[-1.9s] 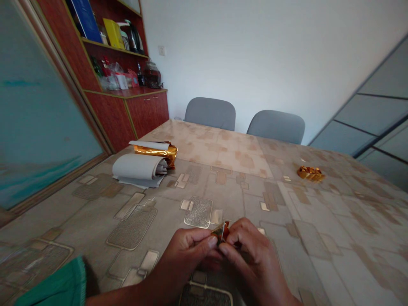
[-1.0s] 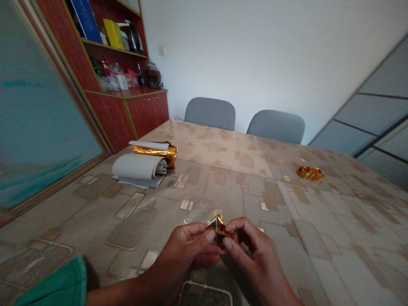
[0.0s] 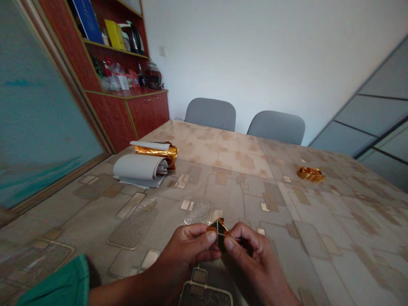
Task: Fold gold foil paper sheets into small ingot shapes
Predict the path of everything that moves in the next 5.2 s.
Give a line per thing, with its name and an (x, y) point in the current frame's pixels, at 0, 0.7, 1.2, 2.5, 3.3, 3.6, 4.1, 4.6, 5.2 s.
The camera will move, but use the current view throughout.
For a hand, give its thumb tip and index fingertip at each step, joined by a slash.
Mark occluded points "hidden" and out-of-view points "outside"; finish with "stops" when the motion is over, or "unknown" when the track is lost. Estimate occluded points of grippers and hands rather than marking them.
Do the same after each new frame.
folded gold foil ingot: (220, 232) (221, 232) (222, 234) (218, 251) (221, 243) (226, 230) (223, 233) (226, 237) (225, 264)
left hand: (222, 233)/(225, 239) (223, 235)/(221, 249) (226, 240)/(216, 243) (231, 267)/(215, 265) (227, 245)/(214, 248) (224, 231)/(213, 235) (223, 236)/(213, 238) (225, 239)/(220, 245) (221, 251)/(216, 255)
right hand: (227, 239)/(231, 257) (222, 243)/(224, 260) (222, 242)/(230, 256) (221, 250)/(226, 266) (226, 240)/(232, 258) (235, 232)/(235, 247) (227, 241)/(229, 254) (223, 247)/(231, 260) (233, 245)/(223, 263)

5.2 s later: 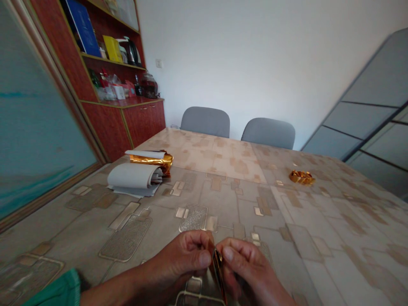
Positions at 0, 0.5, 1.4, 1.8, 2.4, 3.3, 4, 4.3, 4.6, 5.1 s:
folded gold foil ingot: (218, 270) (217, 272) (220, 265) (217, 270) (215, 267) (212, 257) (217, 242) (217, 251) (218, 255) (212, 257)
left hand: (214, 257)/(209, 262) (214, 259)/(209, 265) (216, 253)/(223, 269) (215, 259)/(219, 257) (216, 264)/(218, 250) (217, 255)/(217, 243) (213, 263)/(216, 222) (206, 249)/(218, 222) (209, 249)/(223, 223) (212, 253)/(220, 223)
right hand: (225, 250)/(217, 270) (223, 255)/(222, 278) (224, 252)/(222, 279) (225, 255)/(208, 272) (223, 253)/(210, 273) (221, 247)/(203, 262) (234, 244)/(223, 252) (228, 261)/(211, 265) (227, 255)/(215, 271) (224, 250)/(224, 276)

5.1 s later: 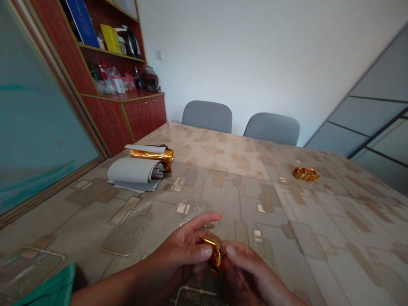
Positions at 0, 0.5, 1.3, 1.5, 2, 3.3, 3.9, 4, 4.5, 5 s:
folded gold foil ingot: (214, 253) (211, 267) (214, 266) (214, 264) (214, 260) (221, 253) (214, 266) (215, 261) (221, 261) (217, 266)
left hand: (214, 250)/(222, 219) (217, 267)/(221, 225) (216, 262)/(221, 228) (214, 257)/(221, 234) (214, 259)/(218, 232) (222, 271)/(224, 243) (221, 260)/(220, 249) (222, 266)/(221, 250) (214, 267)/(227, 245) (212, 259)/(220, 240)
right hand: (227, 246)/(226, 273) (222, 259)/(220, 271) (223, 252)/(224, 281) (222, 252)/(223, 282) (223, 249)/(226, 283) (228, 237)/(229, 269) (222, 251)/(228, 276) (221, 251)/(226, 275) (232, 243)/(230, 278) (226, 250)/(227, 278)

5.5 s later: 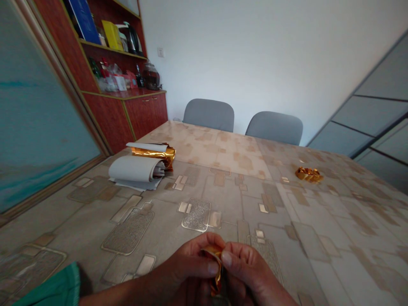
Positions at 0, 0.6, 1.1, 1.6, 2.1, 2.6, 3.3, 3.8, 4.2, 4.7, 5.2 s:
folded gold foil ingot: (215, 267) (216, 263) (220, 252) (220, 257) (219, 249) (218, 248) (222, 237) (321, 193) (305, 184) (299, 171) (300, 171)
left hand: (222, 267)/(222, 252) (217, 250)/(222, 247) (217, 258)/(225, 242) (222, 258)/(225, 241) (224, 267)/(223, 247) (224, 266)/(223, 245) (219, 259)/(216, 219) (211, 247)/(221, 234) (210, 248)/(221, 238) (208, 248)/(222, 240) (209, 245)/(220, 239)
right hand: (225, 254)/(220, 284) (226, 248)/(229, 283) (231, 238)/(235, 272) (231, 238)/(239, 277) (236, 248)/(231, 241) (228, 257)/(216, 257) (230, 244)/(224, 247) (313, 194)/(313, 197) (300, 186)/(298, 187) (294, 173)/(298, 169) (307, 166)/(311, 164)

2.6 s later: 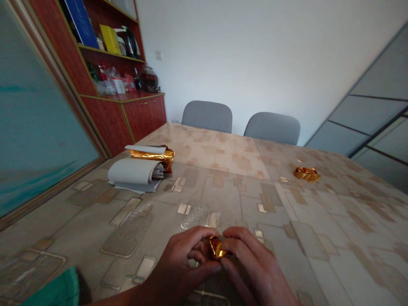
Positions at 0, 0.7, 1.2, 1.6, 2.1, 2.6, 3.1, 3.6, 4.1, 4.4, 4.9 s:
folded gold foil ingot: (217, 248) (221, 237) (310, 191) (299, 184) (295, 171) stops
gold foil sheet with grey back: hidden hidden hidden hidden hidden hidden hidden (143, 166) (142, 176) (142, 172) (175, 200)
left hand: (224, 266)/(222, 246) (218, 259)/(215, 220) (210, 248)/(220, 235) (209, 249)/(220, 238) (207, 249)/(221, 241) (209, 246)/(220, 240) (178, 192)/(186, 198) (150, 159)/(152, 158) (149, 169)/(147, 167) (145, 165)/(144, 162) unknown
right hand: (227, 257)/(215, 258) (228, 245)/(223, 248) (310, 193)/(310, 196) (298, 185)/(297, 186) (292, 173)/(296, 169) (304, 166)/(308, 164) (244, 219)/(239, 222) (234, 233)/(232, 242) (234, 235)/(231, 243) (235, 235)/(231, 243) (253, 229)/(224, 233)

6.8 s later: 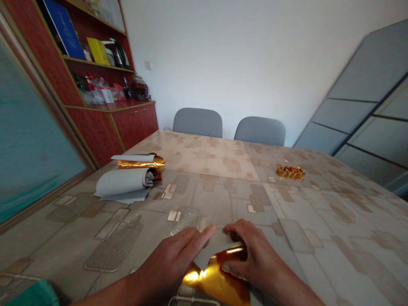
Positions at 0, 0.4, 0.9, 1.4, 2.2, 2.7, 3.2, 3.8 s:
gold foil sheet with grey back: (215, 263) (211, 251) (211, 264) (213, 255) (214, 254) (216, 256) (215, 255) (214, 253)
left hand: (199, 253)/(217, 230) (194, 244)/(201, 247) (186, 268)/(197, 273) (192, 258)/(190, 262) (201, 283)/(223, 268) (200, 291)/(227, 270) (199, 294)/(226, 271) outside/(231, 276)
right hand: (230, 263)/(223, 239) (228, 251)/(225, 251) (234, 277)/(235, 287) (231, 258)/(240, 279) (231, 252)/(236, 259) (233, 242)/(237, 255) (233, 241)/(237, 251) (233, 238)/(238, 250)

